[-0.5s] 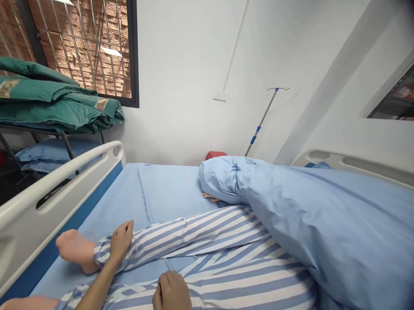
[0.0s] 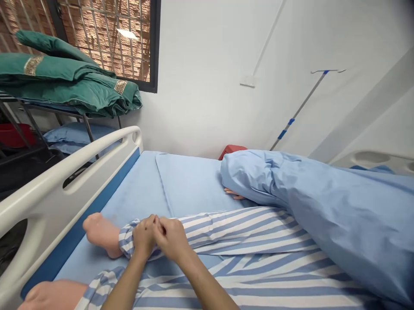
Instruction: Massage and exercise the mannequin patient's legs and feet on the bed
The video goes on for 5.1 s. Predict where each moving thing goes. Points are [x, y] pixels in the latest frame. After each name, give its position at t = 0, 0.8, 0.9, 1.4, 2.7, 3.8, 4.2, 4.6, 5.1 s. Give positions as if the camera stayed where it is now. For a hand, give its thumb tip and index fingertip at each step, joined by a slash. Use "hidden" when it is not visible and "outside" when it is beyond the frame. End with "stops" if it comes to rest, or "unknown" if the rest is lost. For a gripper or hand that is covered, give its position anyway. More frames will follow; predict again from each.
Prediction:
left hand: [154, 221]/[155, 224] [160, 201]/[160, 213] [162, 205]/[163, 215] [163, 207]/[163, 217] [178, 203]/[177, 213] [193, 195]/[193, 205] [194, 201]/[193, 212] [197, 203]/[195, 214] [202, 202]/[200, 212]
right hand: [158, 226]/[161, 237] [164, 203]/[164, 215] [164, 203]/[163, 214] [164, 201]/[162, 212] [183, 198]/[184, 207] [194, 197]/[195, 206] [196, 197]/[197, 204] [206, 196]/[209, 206] [207, 199]/[207, 210]

